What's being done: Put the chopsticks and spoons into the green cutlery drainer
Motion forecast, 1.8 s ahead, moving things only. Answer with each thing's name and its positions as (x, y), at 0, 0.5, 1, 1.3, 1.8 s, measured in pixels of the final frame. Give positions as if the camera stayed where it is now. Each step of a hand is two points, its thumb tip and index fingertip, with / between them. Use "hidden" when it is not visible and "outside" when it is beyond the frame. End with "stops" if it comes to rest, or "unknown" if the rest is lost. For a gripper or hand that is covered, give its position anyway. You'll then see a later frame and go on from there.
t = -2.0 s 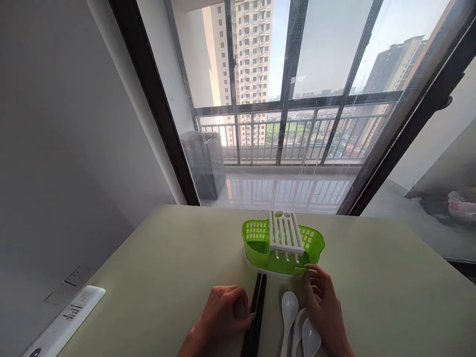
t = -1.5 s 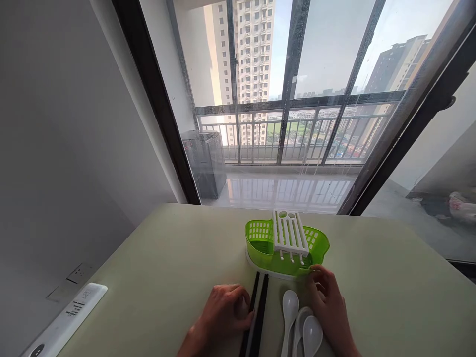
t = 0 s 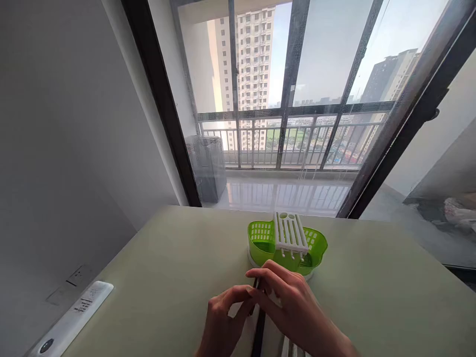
pair of black chopsticks: (253, 297) (252, 299) (256, 296) (264, 283) (269, 216)
left hand: (254, 297)/(257, 294) (253, 306)/(258, 308) (255, 311)/(258, 308) (256, 314)/(255, 308) (252, 306)/(250, 298)
right hand: (253, 289)/(245, 280) (253, 284)/(253, 293) (258, 279)/(259, 285) (277, 258)/(277, 264) (277, 191)/(281, 200)

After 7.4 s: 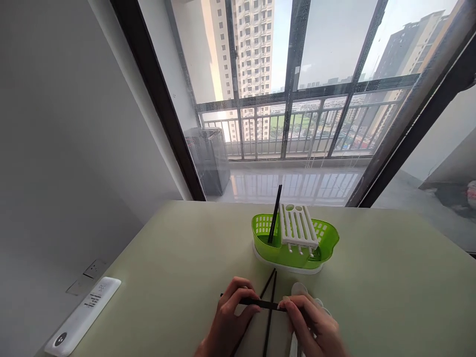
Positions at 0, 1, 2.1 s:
pair of black chopsticks: (257, 303) (244, 281) (270, 216)
left hand: (257, 302)/(257, 301) (248, 286)/(251, 298) (254, 293)/(257, 296)
right hand: (287, 306)/(280, 314) (239, 267)/(238, 280) (270, 190)/(275, 199)

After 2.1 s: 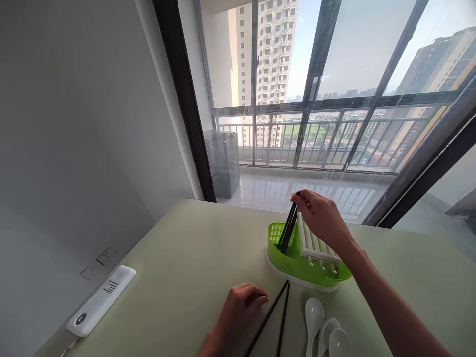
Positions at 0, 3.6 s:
pair of black chopsticks: (275, 318) (252, 283)
left hand: (265, 300)/(268, 303) (246, 287)/(245, 286)
right hand: (293, 197)/(296, 207) (311, 312)/(292, 284)

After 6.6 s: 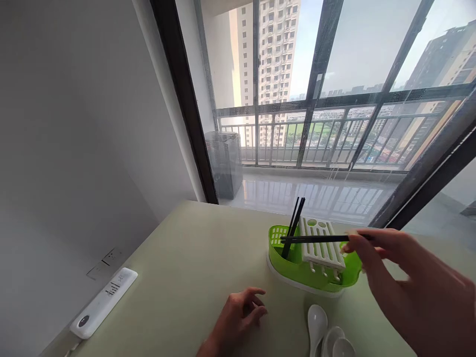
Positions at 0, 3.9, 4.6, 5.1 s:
pair of black chopsticks: (324, 239) (291, 227) stops
white soup spoon: (316, 330) (286, 304) (321, 240) (305, 243)
left hand: (265, 310)/(267, 298) (257, 296)/(260, 316) (245, 283)/(268, 290) (242, 278)/(266, 290)

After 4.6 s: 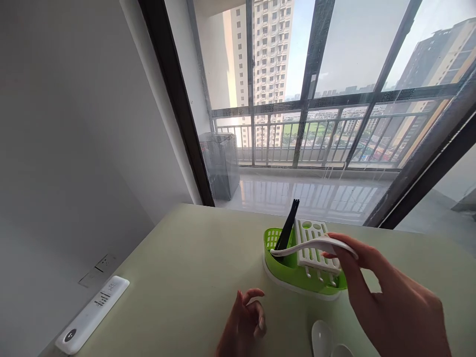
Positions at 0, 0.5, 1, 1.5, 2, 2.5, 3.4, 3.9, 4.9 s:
white soup spoon: (316, 245) (300, 248) (288, 249) (283, 256) (285, 263) stops
white soup spoon: (321, 339) (321, 339) (321, 339) (321, 339) (321, 339) (321, 339) (314, 346) (308, 325) (278, 285)
left hand: (240, 290)/(264, 296) (237, 284)/(262, 296) (236, 282)/(262, 296) (239, 283)/(261, 297) (242, 285)/(261, 299) outside (294, 349)/(288, 349) (280, 343)/(280, 352) (260, 328)/(261, 311)
right hand: (337, 258)/(331, 241) (303, 252)/(292, 238) (291, 253)/(283, 244) (287, 256)/(284, 258) (287, 266)/(284, 262) (315, 271)/(309, 264) (337, 285)/(331, 273) (330, 287)/(324, 272) (305, 282)/(296, 276)

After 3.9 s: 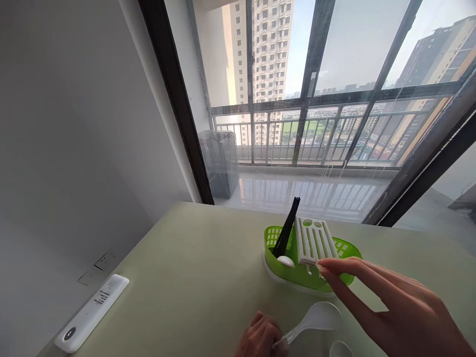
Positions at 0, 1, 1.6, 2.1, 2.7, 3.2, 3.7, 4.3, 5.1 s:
white soup spoon: (309, 322) (279, 283) (301, 239) (280, 252) (269, 248) (272, 237) stops
white soup spoon: (341, 350) (341, 350) (341, 350) (341, 350) (341, 350) (341, 350) (320, 352) (299, 354) (273, 314)
left hand: (280, 339)/(280, 349) (260, 325)/(261, 308) (274, 323)/(268, 311) (276, 326)/(272, 319) (273, 329)/(278, 325) outside unknown
right hand: (331, 284)/(325, 270) (306, 279)/(297, 274) (320, 245)/(317, 238) (284, 253)/(278, 250) (278, 258)/(275, 258) (293, 254)/(290, 250) (305, 253)/(304, 250) (304, 257)/(302, 254) (271, 326)/(261, 312)

